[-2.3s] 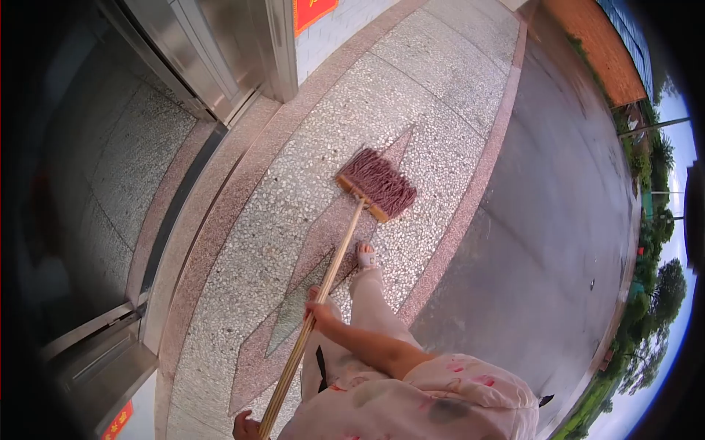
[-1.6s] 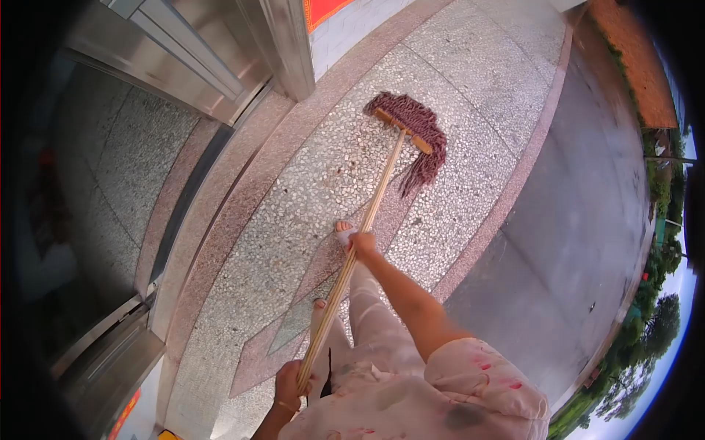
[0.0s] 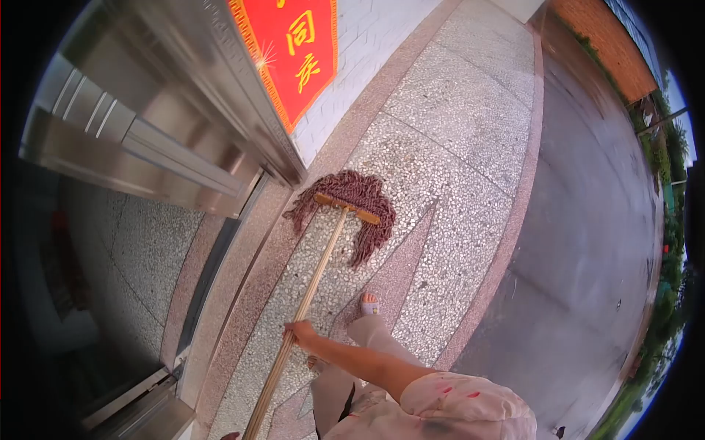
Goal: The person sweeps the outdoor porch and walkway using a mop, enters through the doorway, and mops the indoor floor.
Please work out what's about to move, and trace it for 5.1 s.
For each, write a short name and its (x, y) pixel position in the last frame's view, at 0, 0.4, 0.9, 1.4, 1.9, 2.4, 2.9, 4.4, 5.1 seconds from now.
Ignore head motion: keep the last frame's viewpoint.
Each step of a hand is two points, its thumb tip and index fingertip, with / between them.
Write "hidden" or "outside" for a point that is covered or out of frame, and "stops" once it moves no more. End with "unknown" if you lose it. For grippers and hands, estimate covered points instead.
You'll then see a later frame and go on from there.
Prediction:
wooden-handled string mop: (315, 282) (366, 179) (362, 113) (413, 53) (385, 81) hidden hidden hidden (498, 126)
left hand: (233, 437)/(239, 434) (286, 315)/(296, 306) (274, 159)/(291, 169) (398, 67)/(407, 73) (311, 136)/(321, 147) unknown
right hand: (284, 322)/(287, 326) (329, 217)/(332, 223) (332, 148)/(334, 151) (399, 76)/(400, 77) (353, 117)/(355, 119) unknown

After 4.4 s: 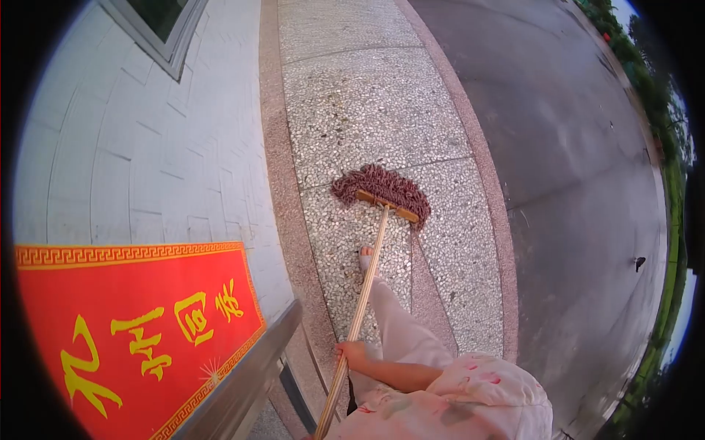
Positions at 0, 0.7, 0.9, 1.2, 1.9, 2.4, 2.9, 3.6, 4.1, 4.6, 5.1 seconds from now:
wooden-handled string mop: hidden (429, 186) (434, 225) (442, 255) (453, 82) (452, 49) (462, 114) (424, 41) outside (425, 42) (403, 63)

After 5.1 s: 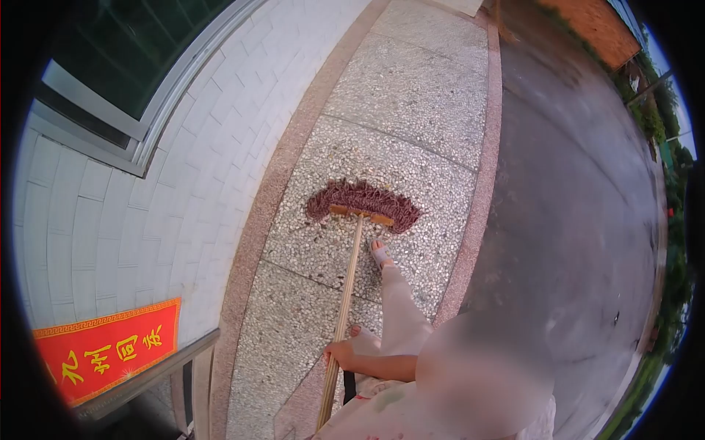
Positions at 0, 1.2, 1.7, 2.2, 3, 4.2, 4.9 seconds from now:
wooden-handled string mop: (348, 286) (283, 203) (287, 125) (295, 65) outside outside outside
left hand: (318, 412)/(316, 405) (245, 357)/(242, 352) unknown
right hand: (325, 350)/(329, 353) (266, 268)/(269, 273) unknown

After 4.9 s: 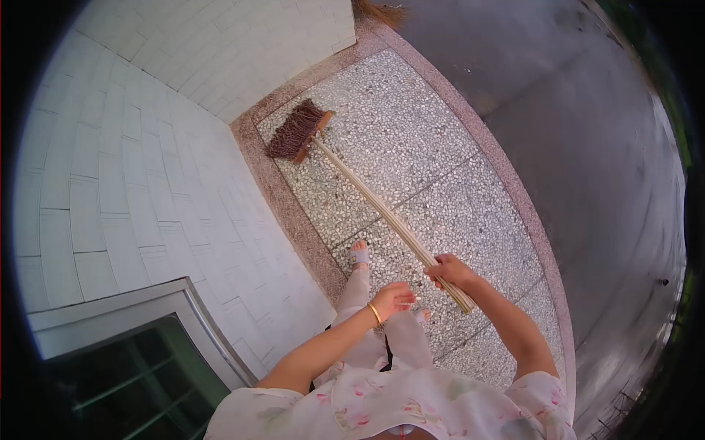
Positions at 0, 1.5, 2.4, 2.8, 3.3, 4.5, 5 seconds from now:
wooden-handled string mop: (372, 199) (417, 125) (455, 267) (463, 236) (477, 115) (459, 201) (378, 139)
left hand: (404, 285)/(407, 284) (413, 148)/(412, 153) (452, 314)/(448, 318) (462, 292)/(459, 294) (473, 144)/(466, 145) (466, 238)/(463, 240) (374, 165)/(370, 170)
right hand: (427, 272)/(431, 273) (462, 193)/(459, 192) (465, 426)/(461, 415) (470, 394)/(461, 385) (488, 174)/(486, 178) (541, 344)/(539, 339) (427, 217)/(426, 209)

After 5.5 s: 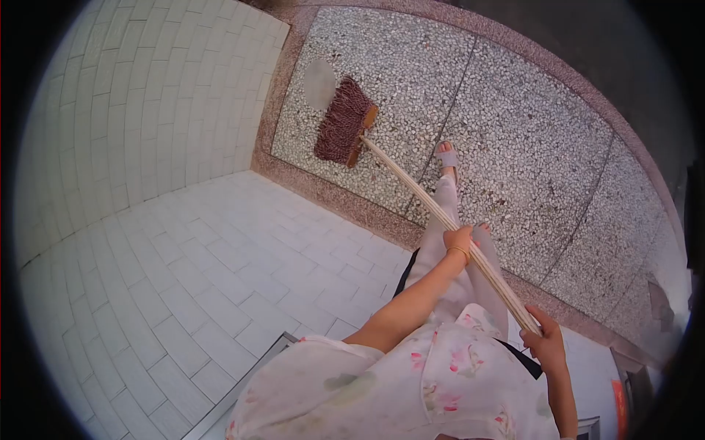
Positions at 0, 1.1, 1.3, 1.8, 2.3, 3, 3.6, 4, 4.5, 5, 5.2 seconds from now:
wooden-handled string mop: (424, 198) (412, 179) (402, 161) (324, 110) (471, 211) (565, 227) (609, 164) (626, 268) (639, 319) (659, 318) (662, 325)
left hand: (468, 223)/(468, 229) (459, 214)/(458, 219) (452, 196)/(450, 201) (344, 126)/(343, 128) (502, 245)/(501, 247) (561, 291)/(556, 288) (582, 179)/(573, 174) (594, 246)/(590, 248) (615, 287)/(614, 288) (640, 311)/(639, 311) (652, 333)/(651, 333)
right hand: (523, 336)/(529, 308) (513, 328)/(519, 299) (512, 297)/(519, 274) (372, 171)/(379, 158) (539, 360)/(544, 340) (547, 392)/(551, 386) (614, 295)/(610, 285) (619, 365)/(621, 355) (636, 382)/(638, 375) unknown

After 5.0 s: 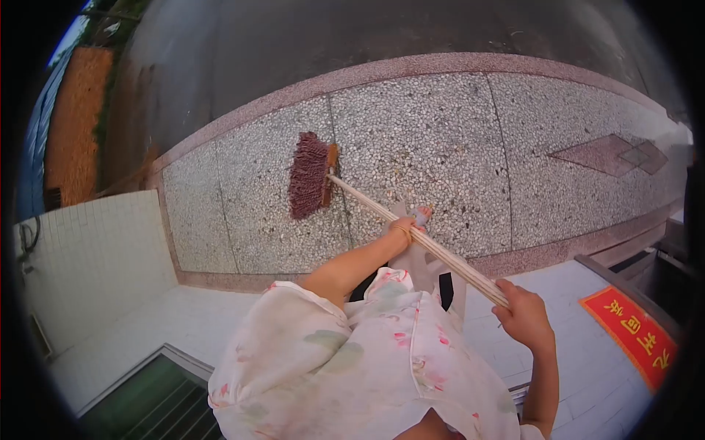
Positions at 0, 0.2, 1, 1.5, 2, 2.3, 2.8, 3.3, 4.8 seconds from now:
wooden-handled string mop: (380, 209) (425, 207) (443, 199) (287, 236) (359, 218) (537, 195) (648, 226) (643, 225) (637, 145)
left hand: (411, 220)/(411, 222) (476, 225)/(472, 227) (504, 191)/(504, 196) (319, 226)/(317, 236) (384, 208)/(382, 214) (529, 190)/(522, 194) (634, 252)/(632, 255) (621, 249)/(617, 258) (629, 128)/(626, 139)
right hand: (500, 312)/(504, 286) (571, 316)/(575, 289) (616, 219)/(609, 207) (362, 226)/(358, 221) (463, 219)/(456, 211) (629, 225)/(626, 217) (656, 323)/(659, 319) (625, 253)/(615, 257) (616, 136)/(612, 142)

